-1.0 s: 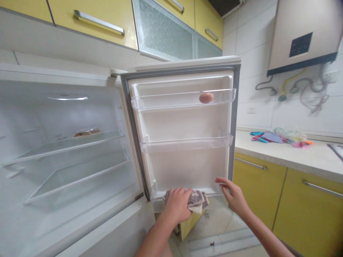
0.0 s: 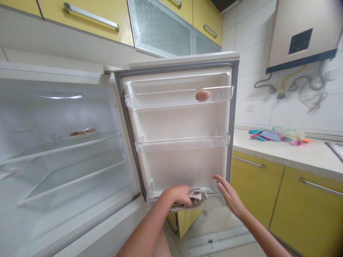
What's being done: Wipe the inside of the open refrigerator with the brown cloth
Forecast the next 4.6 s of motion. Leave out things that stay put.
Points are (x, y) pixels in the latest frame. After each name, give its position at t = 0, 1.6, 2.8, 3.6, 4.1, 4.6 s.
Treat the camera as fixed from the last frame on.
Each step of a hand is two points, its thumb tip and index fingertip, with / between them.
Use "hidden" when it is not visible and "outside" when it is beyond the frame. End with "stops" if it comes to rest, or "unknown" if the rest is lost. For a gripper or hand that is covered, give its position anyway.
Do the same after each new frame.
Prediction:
brown patterned cloth: (190, 199) hidden (203, 196) (202, 199) (193, 198) (184, 197)
right hand: (218, 185)/(213, 177) (225, 190)/(215, 181) (223, 187)/(213, 183) (219, 191)/(210, 195) (217, 188)/(210, 195) (215, 186)/(209, 190)

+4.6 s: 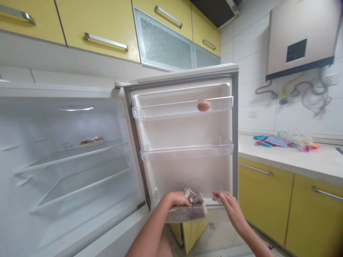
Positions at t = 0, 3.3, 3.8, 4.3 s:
brown patterned cloth: (189, 206) (196, 222) (207, 224) (218, 228)
left hand: (191, 210)/(191, 207) (204, 239)/(201, 221) unknown
right hand: (220, 195)/(214, 198) (237, 217)/(228, 207) (229, 210)/(223, 210) (227, 213)/(223, 208)

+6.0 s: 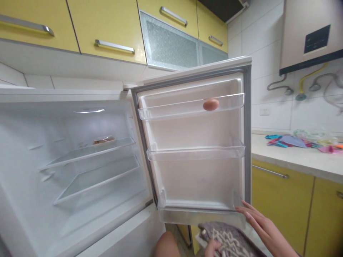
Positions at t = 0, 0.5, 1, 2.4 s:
brown patterned cloth: hidden (154, 198) (178, 168) (191, 178)
right hand: (243, 217)/(236, 211) (240, 216)/(234, 211) (224, 225)/(219, 217) unknown

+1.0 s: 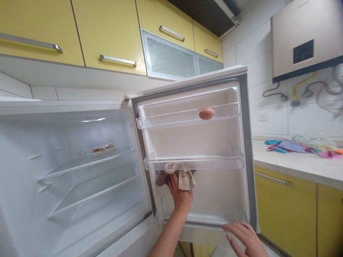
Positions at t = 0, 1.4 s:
brown patterned cloth: (178, 176) (191, 187)
left hand: (185, 184)/(182, 171) (196, 199)/(200, 186)

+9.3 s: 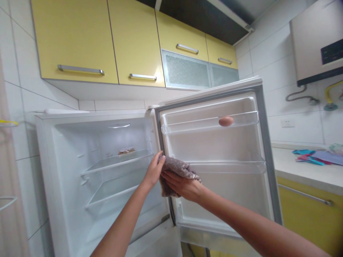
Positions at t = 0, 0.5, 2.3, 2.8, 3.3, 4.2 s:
brown patterned cloth: (177, 176) (238, 165) (186, 178) hidden hidden (197, 179)
left hand: (164, 155)/(164, 151) (175, 168)/(177, 162) (178, 168)/(178, 161) (181, 171)/(179, 161) (183, 173)/(179, 161) (176, 166)/(178, 161)
right hand: (172, 186)/(163, 178) (221, 179)/(219, 162) (190, 164)/(182, 169) unknown

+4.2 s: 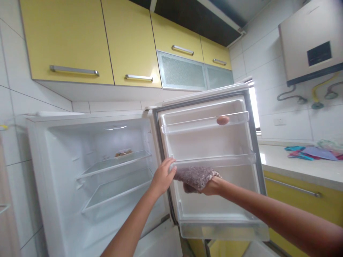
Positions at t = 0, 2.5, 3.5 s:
brown patterned cloth: (196, 178) (184, 141) (224, 140)
left hand: (176, 167)/(177, 161) (173, 176)/(175, 163) (172, 176)/(174, 163)
right hand: (198, 186)/(185, 184) (182, 152)/(171, 145) (230, 150)/(213, 140)

